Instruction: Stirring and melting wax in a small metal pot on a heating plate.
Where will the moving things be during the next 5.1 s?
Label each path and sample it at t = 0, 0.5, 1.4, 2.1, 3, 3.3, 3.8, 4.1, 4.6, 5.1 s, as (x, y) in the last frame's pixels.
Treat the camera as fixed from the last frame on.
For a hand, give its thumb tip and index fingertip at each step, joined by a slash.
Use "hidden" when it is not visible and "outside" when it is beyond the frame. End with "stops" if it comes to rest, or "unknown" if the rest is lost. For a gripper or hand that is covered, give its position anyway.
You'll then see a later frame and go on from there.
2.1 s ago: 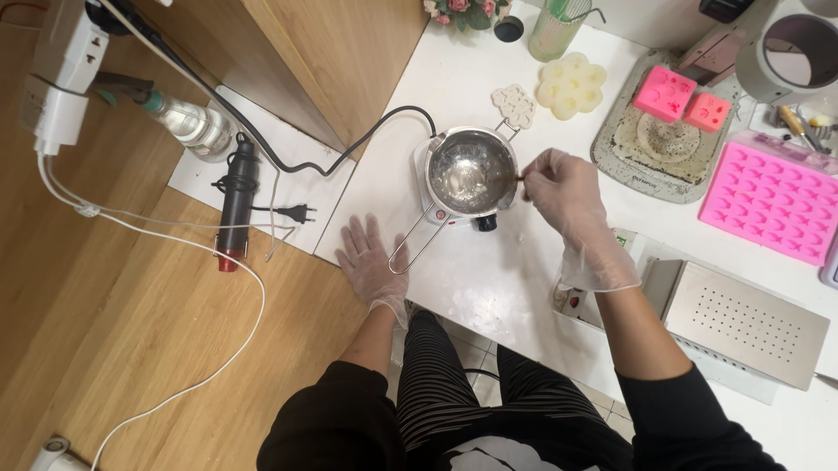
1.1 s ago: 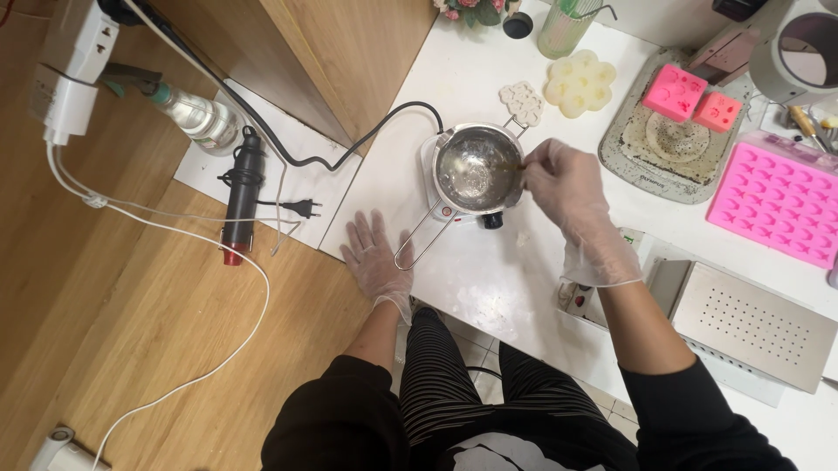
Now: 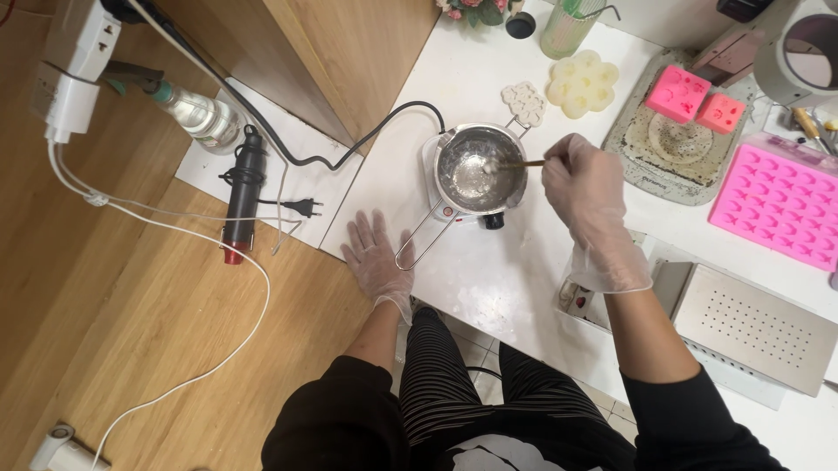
right hand: (556, 158)/(551, 161) (544, 179)/(546, 173) (556, 166)/(548, 163) (553, 161)/(544, 163) (540, 163)/(533, 163) (544, 162)/(539, 163) (542, 164)/(539, 168) (546, 161)/(542, 163) (551, 154)/(544, 160) (552, 157)/(546, 162)

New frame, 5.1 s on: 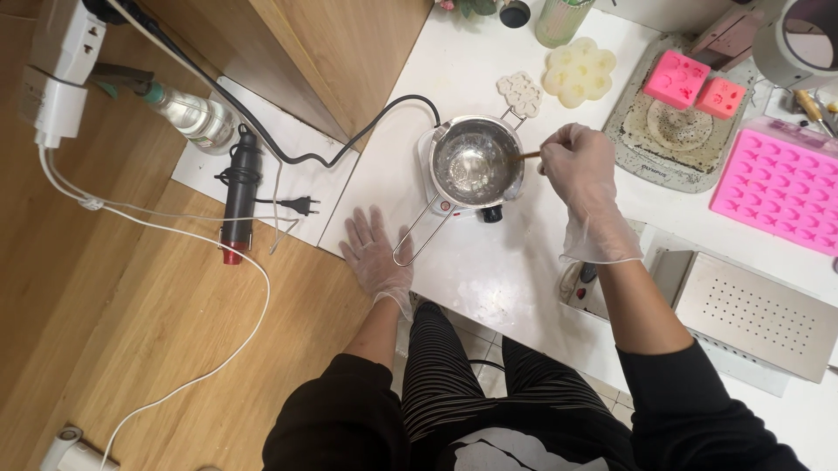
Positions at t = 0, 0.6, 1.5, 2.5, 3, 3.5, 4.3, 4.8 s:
small steel melting pot with wire handle: (475, 162) (475, 162) (475, 162) (475, 162) (475, 162) (475, 162) (530, 236) (515, 266)
thin brown stirring stick: (526, 156) (509, 168) (510, 164) (527, 157) (540, 181) (553, 187) (575, 247) (579, 340)
left hand: (406, 229)/(372, 207) (407, 230)/(372, 206) (406, 229)/(373, 207) (406, 229)/(371, 207) (409, 232)/(372, 207) (364, 254)/(357, 214) (522, 338)/(540, 366) (502, 425)/(509, 444)
right hand: (549, 149)/(544, 155) (542, 153)/(535, 157) (535, 155)/(531, 158) (559, 151)/(548, 151) (603, 187)/(580, 189) (612, 206)/(594, 200) (626, 266)/(610, 255) (634, 383)/(621, 357)

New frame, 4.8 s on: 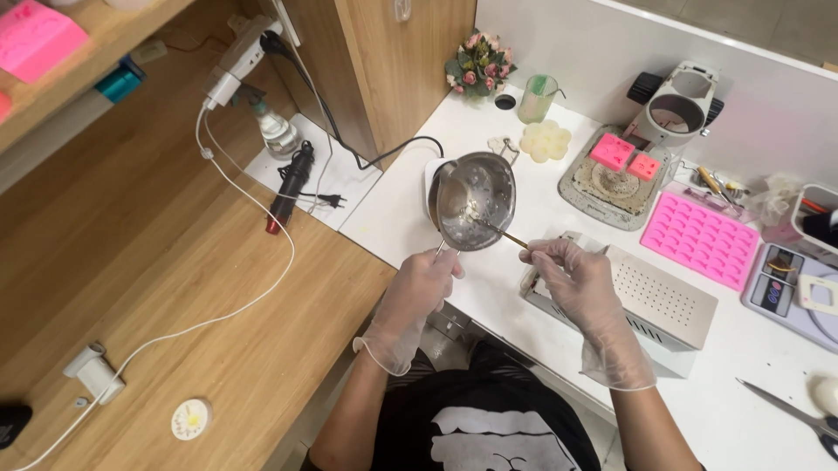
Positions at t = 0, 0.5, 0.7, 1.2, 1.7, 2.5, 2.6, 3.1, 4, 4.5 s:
small steel melting pot with wire handle: (474, 201) (472, 204) (481, 208) (483, 213) (477, 216) (461, 210) (461, 212) (473, 219) (472, 220) (468, 213)
thin brown stirring stick: (505, 235) (494, 259) (499, 262) (490, 266) (479, 269) (507, 234) (507, 237) (510, 236) (511, 230) (498, 242)
left hand: (454, 253)/(459, 280) (453, 259)/(456, 286) (460, 259)/(463, 287) (463, 262)/(462, 288) (458, 263)/(459, 289) (442, 259)/(448, 283) (442, 262)/(448, 287) (456, 271)/(453, 295) (452, 268)/(449, 292) (451, 266)/(447, 276)
right hand: (534, 257)/(530, 251) (512, 285)/(508, 277) (516, 289)/(515, 280) (501, 294)/(501, 286) (491, 288)/(489, 287) (520, 254)/(518, 250) (530, 250)/(527, 249) (529, 251)/(528, 237) (532, 257)/(525, 238) (526, 274)/(519, 254)

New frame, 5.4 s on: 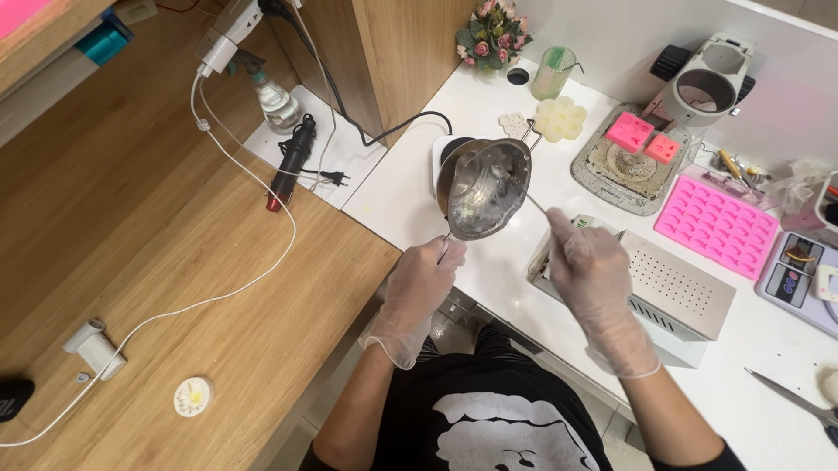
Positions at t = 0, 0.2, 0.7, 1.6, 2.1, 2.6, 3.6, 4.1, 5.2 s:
small steel melting pot with wire handle: (486, 188) (485, 189) (485, 188) (490, 186) (487, 182) (473, 177) (485, 185) (480, 182) (471, 148)
thin brown stirring stick: (532, 200) (527, 215) (524, 212) (513, 199) (518, 216) (510, 233) (522, 200) (512, 208) (491, 161)
left hand: (461, 245)/(459, 255) (461, 244)/(457, 253) (462, 244)/(457, 252) (467, 244)/(465, 255) (466, 242)/(467, 255) (458, 238)/(461, 262) (462, 242)/(458, 250) (462, 239)/(465, 254) (465, 179)/(460, 195)
right hand: (558, 234)/(551, 214) (550, 242)/(543, 227) (549, 237)/(544, 224) (551, 227)/(543, 207) (550, 242)/(545, 224) (546, 269)/(535, 246) (559, 206)/(548, 205) (545, 214)/(534, 214) (509, 165)/(505, 162)

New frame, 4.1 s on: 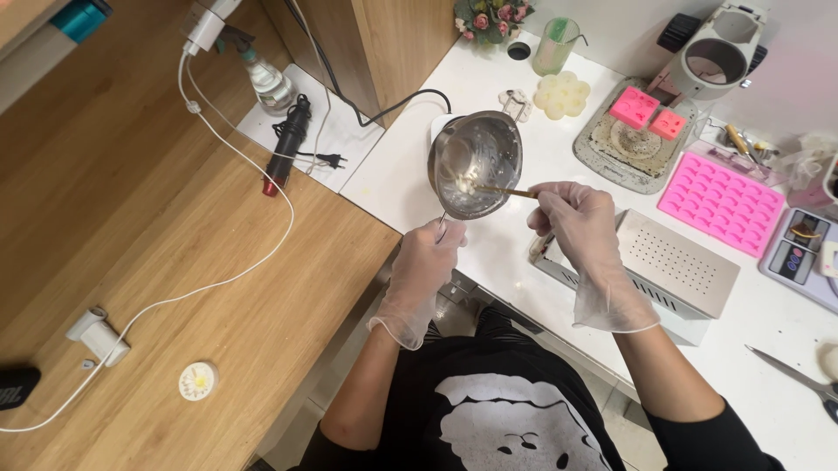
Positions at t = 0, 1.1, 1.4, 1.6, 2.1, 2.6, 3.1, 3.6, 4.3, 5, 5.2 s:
small steel melting pot with wire handle: (477, 165) (468, 129) stops
thin brown stirring stick: (511, 191) (489, 142) (486, 138) (486, 140) (489, 146) (490, 134) (494, 134) (499, 131) (501, 138) (490, 143) (482, 152)
left hand: (459, 224)/(462, 240) (462, 160)/(458, 178) (426, 155)/(428, 172) (395, 177)/(372, 174) (413, 186)/(384, 170) stops
right hand: (545, 197)/(534, 197) (508, 145)/(504, 143) (500, 149)/(501, 141) (500, 150)/(500, 143) (508, 151)/(505, 146) (506, 140)/(505, 134) (509, 144)/(508, 139) (516, 135)/(516, 131) (525, 135)/(522, 140) (509, 153)/(506, 150) (496, 162)/(494, 158)

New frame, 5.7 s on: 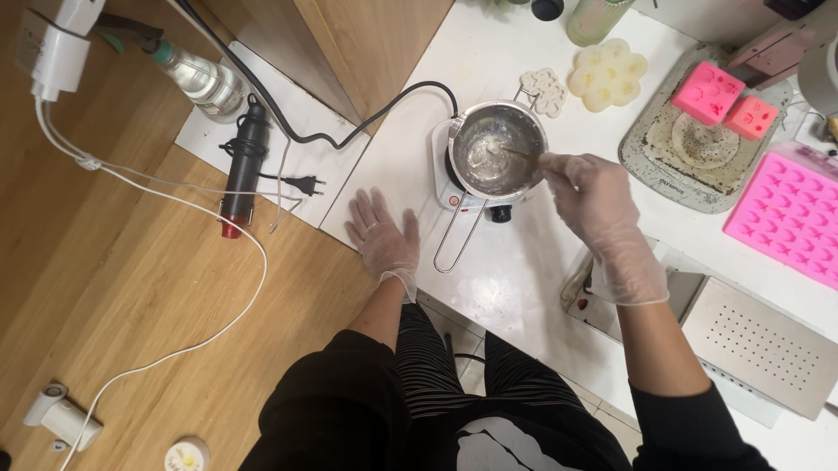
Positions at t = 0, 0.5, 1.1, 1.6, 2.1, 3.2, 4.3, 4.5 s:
thin brown stirring stick: (522, 154) (536, 158) (525, 158) (538, 171) (548, 187) (545, 160) (552, 167) (553, 164)
left hand: (410, 212)/(372, 189) (410, 212)/(372, 190) (411, 213)/(372, 190) (411, 213)/(372, 190) (395, 190)/(403, 196) (484, 214)/(477, 240) (487, 219)/(474, 245) (487, 218)/(474, 247)
right hand: (546, 175)/(541, 161) (555, 165)/(551, 156) (550, 172)/(545, 160) (563, 190)/(568, 184) (570, 214)/(566, 212) (569, 170)/(578, 173) (582, 184)/(593, 186) (580, 189)/(584, 180)

